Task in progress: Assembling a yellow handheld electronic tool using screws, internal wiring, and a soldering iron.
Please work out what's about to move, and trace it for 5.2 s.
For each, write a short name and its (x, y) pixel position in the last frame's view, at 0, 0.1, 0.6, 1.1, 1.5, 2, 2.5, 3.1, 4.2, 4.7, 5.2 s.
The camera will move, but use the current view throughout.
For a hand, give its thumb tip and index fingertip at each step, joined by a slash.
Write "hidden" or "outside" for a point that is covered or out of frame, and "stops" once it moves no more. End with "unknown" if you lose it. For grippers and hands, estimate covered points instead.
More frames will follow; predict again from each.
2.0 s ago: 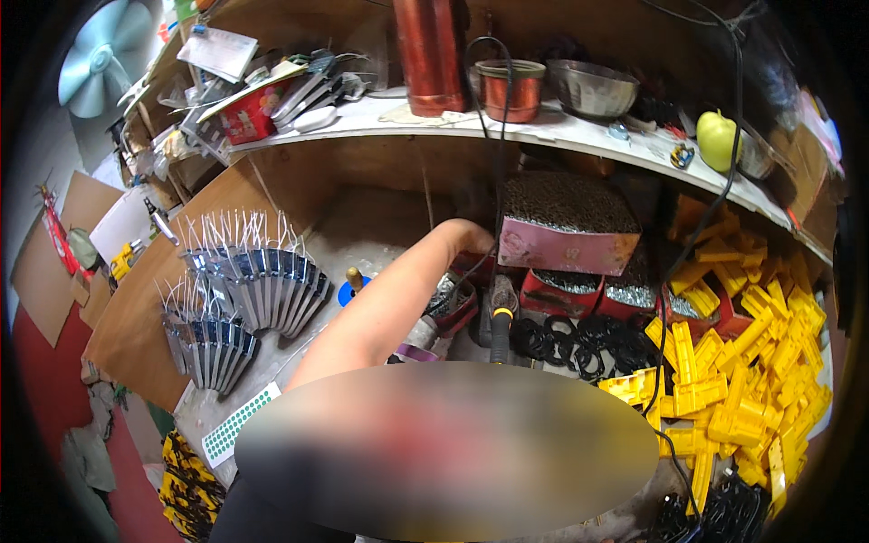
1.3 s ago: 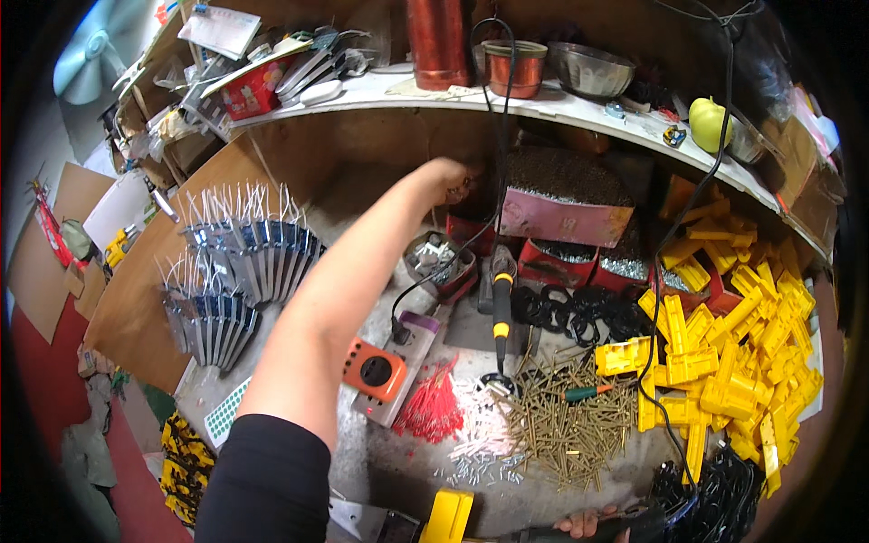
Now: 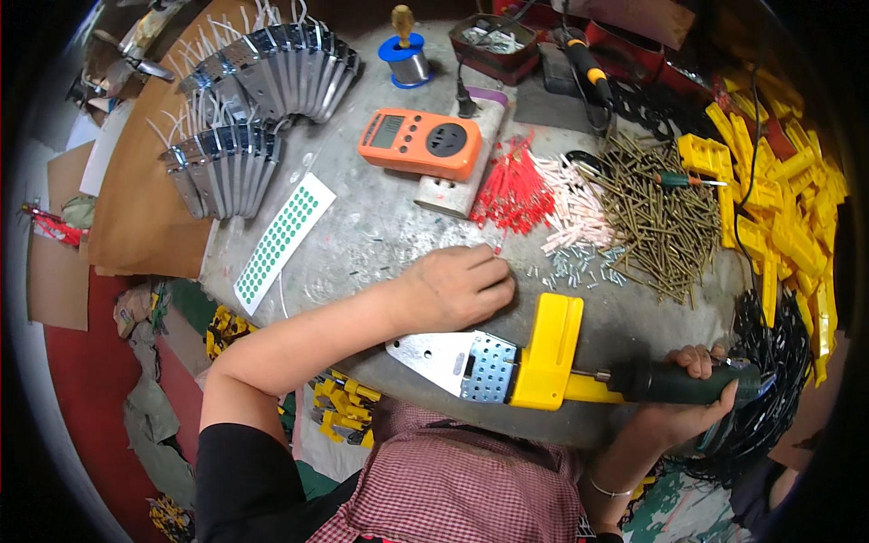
dark green electric screwdriver: (679, 383) (684, 384) (687, 382) (682, 382) (685, 383) (689, 381) (688, 385) (695, 378) (691, 413) stops
handful of small silver nuts: (497, 285) (499, 286) (495, 279) (475, 279) stops
left hand: (491, 301)/(500, 289) (489, 300)/(504, 286) (486, 309)/(504, 287) (468, 284)/(478, 256) (414, 276)/(422, 262) (477, 363)/(475, 356) (497, 372)/(492, 370) (497, 366)/(500, 355) (505, 406)/(513, 340) (506, 407)/(517, 339) (426, 316)/(420, 300)
right hand: (731, 381)/(722, 350) (731, 382)/(722, 350) (731, 379)/(722, 350) (733, 380)/(722, 350) (732, 382)/(723, 350) (736, 385)/(726, 349) (744, 386)/(727, 354) (752, 368)/(731, 340) (749, 419)/(737, 382) (739, 422)/(726, 385) (738, 424)/(731, 383)

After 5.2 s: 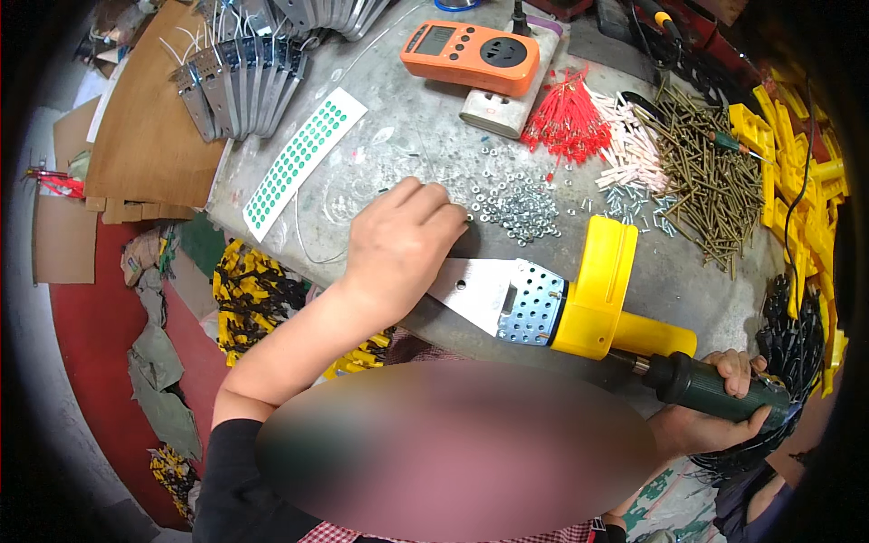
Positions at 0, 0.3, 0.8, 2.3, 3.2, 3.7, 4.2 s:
dark green electric screwdriver: (714, 390) (715, 384) (710, 389) (770, 365) (773, 352) stops
yellow tool housing with metal heating plate: (568, 314) (568, 314) (563, 310) (552, 314) (491, 275) (503, 257) (503, 256)
left hand: (460, 243)/(455, 223) (471, 235)/(466, 225) (520, 339)/(516, 336) (503, 353)/(531, 277) (465, 302)/(486, 242) (449, 282)/(463, 224) (439, 266)/(461, 239)
right hand: (764, 406)/(761, 362) (765, 403)/(763, 358) (763, 403)/(756, 368) (770, 388)/(778, 382) (812, 397)/(812, 396) (816, 399)/(817, 402) unknown

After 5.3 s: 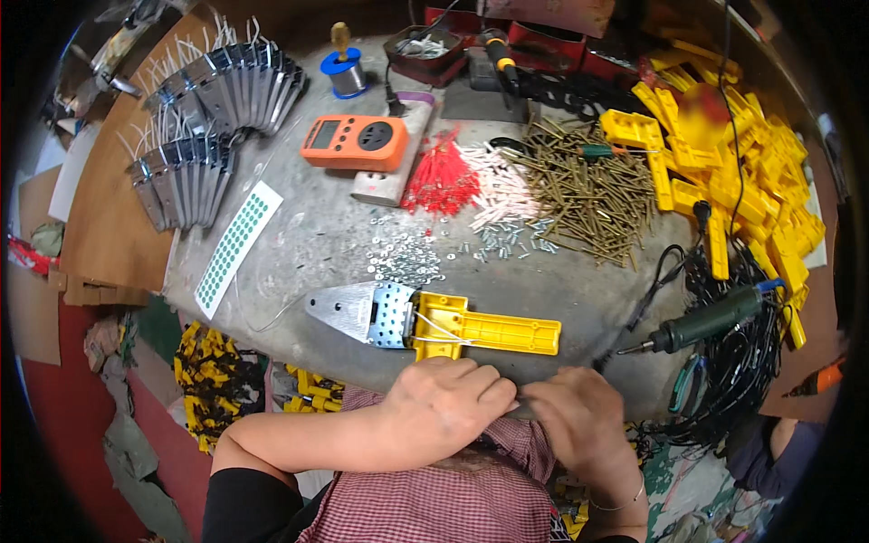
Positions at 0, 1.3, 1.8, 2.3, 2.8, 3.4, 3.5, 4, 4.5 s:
small white insulating sleeve: hidden (482, 299) (492, 305) (507, 313) (560, 359) (572, 348) (574, 346) (563, 356) hidden
small white insulating sleeve: hidden hidden hidden hidden hidden (491, 214) (491, 290) (487, 317) (492, 336)
left hand: (496, 402)/(486, 397) (503, 317)/(502, 306) (501, 310)/(503, 302) (488, 321)/(497, 308) (487, 284)/(494, 265) (487, 231)/(491, 214) (484, 294)/(490, 280) (486, 325)/(483, 313) (488, 342)/(485, 330)
right hand: (539, 414)/(538, 378) (548, 323)/(547, 328) (543, 323)/(543, 331) (526, 327)/(535, 332) (519, 360)/(536, 328) (534, 330)/(540, 335) (529, 325)/(541, 335) (512, 342)/(535, 349) (520, 345)/(529, 343)

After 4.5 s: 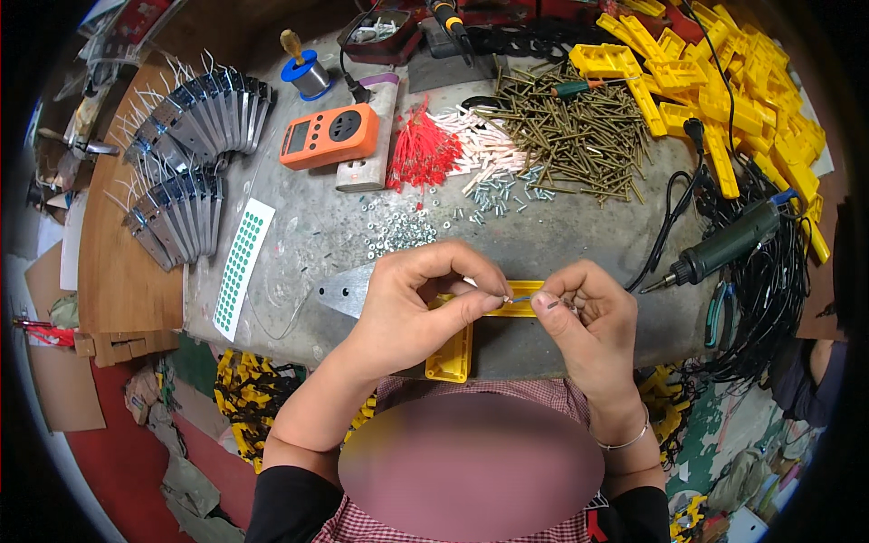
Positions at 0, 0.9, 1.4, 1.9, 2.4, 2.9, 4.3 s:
black power cord with plug: (668, 227) (661, 231) (663, 228) (666, 218) (637, 229) (608, 241) (616, 238)
small white insulating sleeve: (500, 296) (516, 335) hidden hidden hidden hidden hidden
indicator light with red wires: hidden hidden hidden (415, 185) (497, 292) (451, 317) (448, 304)
left hand: (497, 303)/(491, 291) (497, 346)/(502, 320) (326, 334)/(327, 313) (411, 191)/(400, 192) (466, 311)/(453, 307) (449, 334)/(452, 310) (444, 312)/(444, 302)
right hand: (532, 300)/(541, 297) (540, 338)/(548, 325) (534, 290)/(534, 299) (520, 298)/(529, 291) (486, 319)/(484, 299) (479, 323)/(479, 320) (482, 304)/(491, 285)

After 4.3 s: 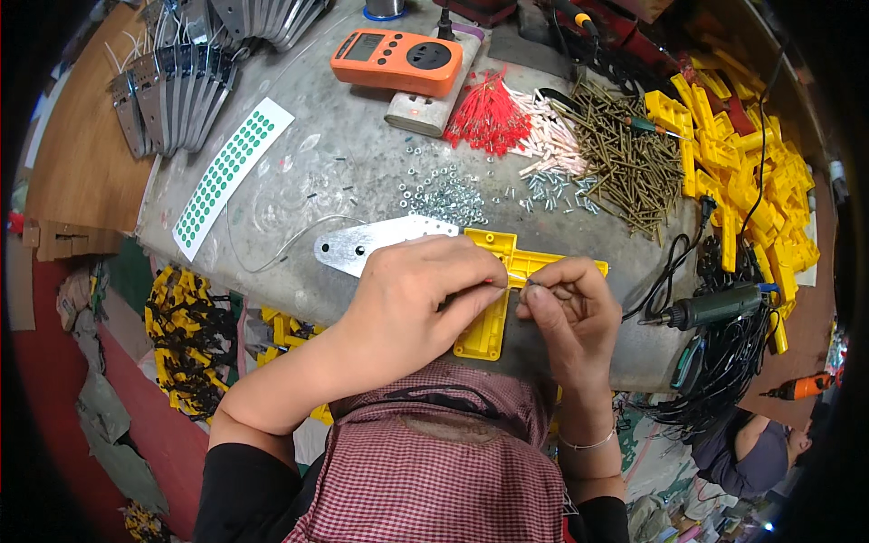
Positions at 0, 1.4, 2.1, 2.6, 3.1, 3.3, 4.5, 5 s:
black power cord with plug: (668, 271) (652, 286) (655, 279) (656, 283) (660, 278) stops
indicator light with red wires: (494, 284) (498, 303) hidden hidden hidden hidden hidden hidden
left hand: (486, 291)/(491, 280) (488, 305)/(495, 292) (476, 314)/(485, 307) (476, 309)/(491, 291) (480, 274)/(475, 256) (480, 274)/(487, 263) (487, 281)/(489, 266) (486, 283)/(487, 268)
right hand: (526, 293)/(536, 277) (517, 305)/(523, 288) (513, 312)/(512, 305) (511, 339)/(518, 312) (504, 283)/(520, 270) (526, 289)/(531, 279) (529, 340)/(543, 319) (510, 292)/(514, 278)

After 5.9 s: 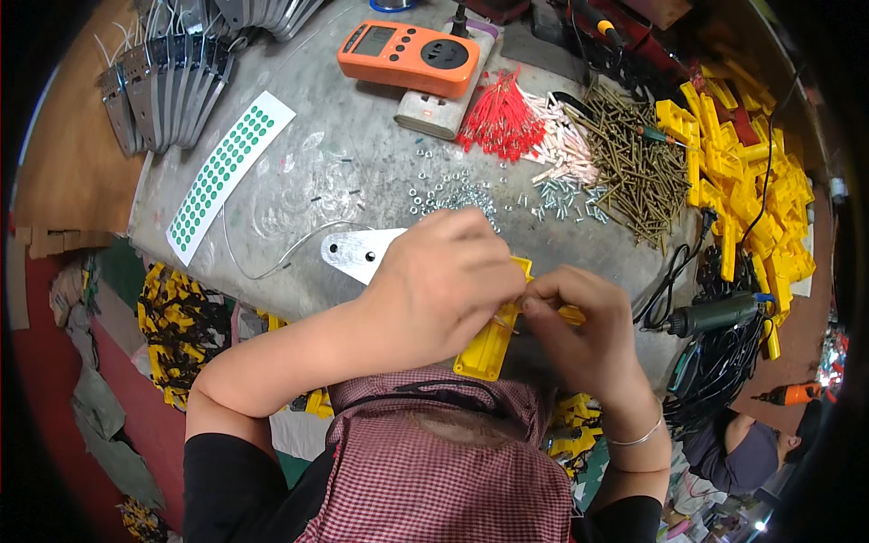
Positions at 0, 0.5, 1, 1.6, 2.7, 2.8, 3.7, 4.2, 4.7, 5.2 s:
black power cord with plug: (665, 286) (670, 284) (662, 286) (643, 322) stops
black and yellow soldering iron: (602, 24) (602, 24) (602, 24) (605, 32) (680, 264) (678, 265) (679, 266) (705, 288) (683, 309) (686, 304)
thin silver solder wire strand: (278, 265) (278, 265) (278, 265) (334, 195) (486, 280) (486, 280) (498, 286) (493, 302) (497, 324) (476, 284)
left hand: (491, 305)/(507, 293) (501, 302)/(512, 288) (508, 294)/(519, 283) (316, 213)/(333, 193) (452, 260)/(473, 249) (455, 259)/(476, 248) (460, 266)/(486, 254) (438, 285)/(463, 274) (456, 294)/(482, 283) (419, 260)/(448, 249)
right hand: (532, 294)/(538, 278) (525, 311)/(534, 289) (538, 303)/(539, 289) (609, 57)/(607, 7) (721, 222)/(700, 220) (719, 228)/(696, 222) (714, 228)/(696, 226) (751, 250)/(730, 241) (732, 269)/(709, 260) (731, 267)/(709, 257)

